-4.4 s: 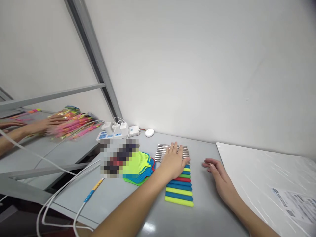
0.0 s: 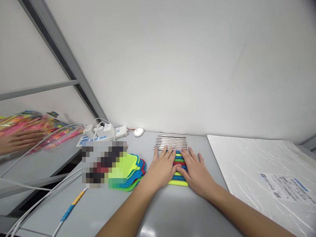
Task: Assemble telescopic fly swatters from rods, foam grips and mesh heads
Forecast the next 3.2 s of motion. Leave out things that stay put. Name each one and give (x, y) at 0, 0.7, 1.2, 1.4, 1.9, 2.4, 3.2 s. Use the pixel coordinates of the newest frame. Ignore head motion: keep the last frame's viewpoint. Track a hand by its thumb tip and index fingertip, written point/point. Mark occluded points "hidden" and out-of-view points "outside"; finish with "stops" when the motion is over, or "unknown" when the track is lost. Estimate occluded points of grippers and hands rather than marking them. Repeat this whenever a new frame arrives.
yellow-green foam grip: (177, 183) (183, 194) stops
left hand: (179, 164)/(178, 150) (162, 133)/(159, 130) (164, 133)/(162, 130) (163, 135)/(161, 132) (168, 142)/(168, 137) outside outside
right hand: (178, 167)/(179, 151) (190, 136)/(189, 134) (185, 135)/(185, 132) (186, 134)/(185, 133) (180, 134)/(181, 134) (176, 139)/(177, 139) (191, 154)/(189, 154)

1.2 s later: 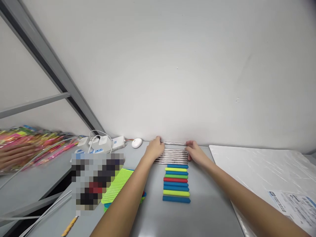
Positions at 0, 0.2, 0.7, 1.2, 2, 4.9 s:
bunch of steel rods: (173, 155) (173, 154) (174, 155) (168, 159) (171, 160) (174, 160)
left hand: (165, 144)/(162, 140) (164, 147)/(161, 143) (169, 159)/(168, 151) outside outside unknown
right hand: (187, 147)/(186, 144) (187, 147)/(186, 144) (182, 147)/(182, 145) (177, 154)/(178, 151) (194, 172)/(192, 170) (186, 159)/(185, 158)

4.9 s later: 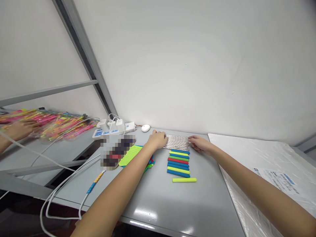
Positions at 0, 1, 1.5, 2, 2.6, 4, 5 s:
yellow-green foam grip: (184, 180) (184, 180) (183, 180) (187, 182) (194, 179) (196, 172) (200, 174)
telescopic steel rod: hidden (181, 135) (166, 144) (168, 148) (168, 148) (178, 151) (179, 160)
right hand: (187, 141)/(186, 141) (193, 144)/(194, 150) (192, 178)/(194, 177) (192, 185)/(193, 185) (196, 185)/(199, 186) (198, 176)/(194, 173) (199, 172)/(200, 174)

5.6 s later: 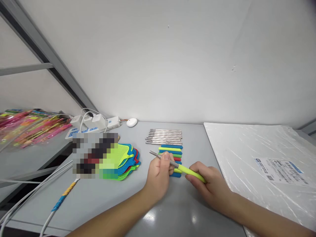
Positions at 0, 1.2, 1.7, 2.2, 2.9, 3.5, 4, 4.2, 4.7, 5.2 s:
yellow-green foam grip: (192, 174) (184, 166) (184, 169) (184, 168) (182, 172) (194, 176) (192, 181) (192, 183) (195, 181) (201, 169)
telescopic steel rod: (166, 160) (157, 151) (158, 152) (158, 152) (158, 151) (183, 161) (181, 164) (181, 165) (181, 164) (186, 154)
yellow-green mesh swatter head: (115, 157) (115, 157) (115, 157) (115, 157) (115, 157) (115, 157) (118, 158) (118, 159) (140, 141) (158, 137)
left hand: (167, 153)/(169, 171) (156, 143)/(159, 159) (156, 144)/(158, 160) (155, 144)/(156, 160) (157, 142)/(159, 158) (189, 176)/(178, 181) (96, 186)/(113, 167) (101, 180)/(116, 172) (125, 151)/(134, 150) (154, 149)/(163, 143)
right hand: (188, 177)/(192, 180) (198, 175)/(204, 185) (197, 178)/(207, 190) (199, 178)/(204, 186) (195, 182)/(206, 193) (194, 175)/(190, 172) (192, 180)/(188, 173) (193, 180)/(189, 174) (193, 177)/(188, 175) (196, 168)/(194, 168)

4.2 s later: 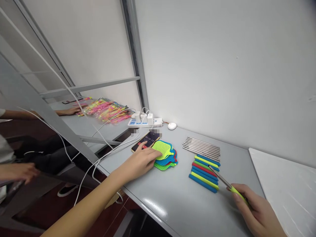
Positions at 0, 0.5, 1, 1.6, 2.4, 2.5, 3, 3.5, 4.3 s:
yellow-green foam grip: (238, 196) (244, 194) (251, 186) (235, 175) (252, 171) (252, 171) (252, 171) (252, 171) (243, 172)
telescopic steel rod: (220, 177) (221, 176) (228, 168) (211, 172) hidden hidden hidden hidden (219, 162)
yellow-green mesh swatter head: (161, 149) (188, 141) (202, 143) (197, 143) (211, 158) (217, 165) (239, 179) (201, 153) (190, 139)
left hand: (153, 159)/(163, 158) (184, 143)/(193, 145) (200, 152)/(211, 149) (199, 148)/(201, 151) (212, 169)/(211, 173) (215, 177)/(214, 183) (215, 166)/(216, 149) (211, 160)/(208, 168) (199, 144)/(198, 156)
right hand: (233, 197)/(228, 190) (234, 194)/(228, 190) (240, 187)/(235, 186) (230, 178)/(227, 178) (244, 184)/(247, 168) (249, 190)/(249, 169) (259, 189)/(262, 177) (239, 179)/(236, 165) (236, 177)/(230, 176)

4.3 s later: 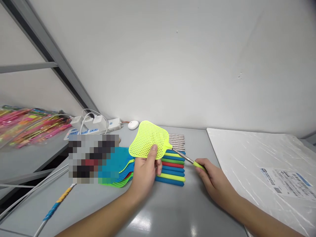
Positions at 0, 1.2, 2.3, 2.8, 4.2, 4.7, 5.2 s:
yellow-green foam grip: (200, 167) (200, 171) (200, 173) (202, 182) (197, 170) (195, 175) (225, 228)
telescopic steel rod: (183, 155) (182, 161) (188, 166) (186, 172) (183, 166) (179, 168) (196, 193)
yellow-green mesh swatter head: (150, 141) (147, 145) (154, 147) (152, 146) (144, 152) (144, 146) (165, 157)
left hand: (157, 146)/(158, 159) (154, 149)/(154, 163) (168, 157)/(171, 168) (169, 160)/(172, 177) (171, 160)/(176, 172) (168, 156)/(172, 163) (185, 175)/(186, 187)
right hand: (198, 167)/(193, 167) (199, 174)/(193, 168) (199, 176)/(193, 177) (198, 176)/(197, 194) (198, 175)/(190, 165) (193, 173)/(190, 187) (192, 183)/(192, 203)

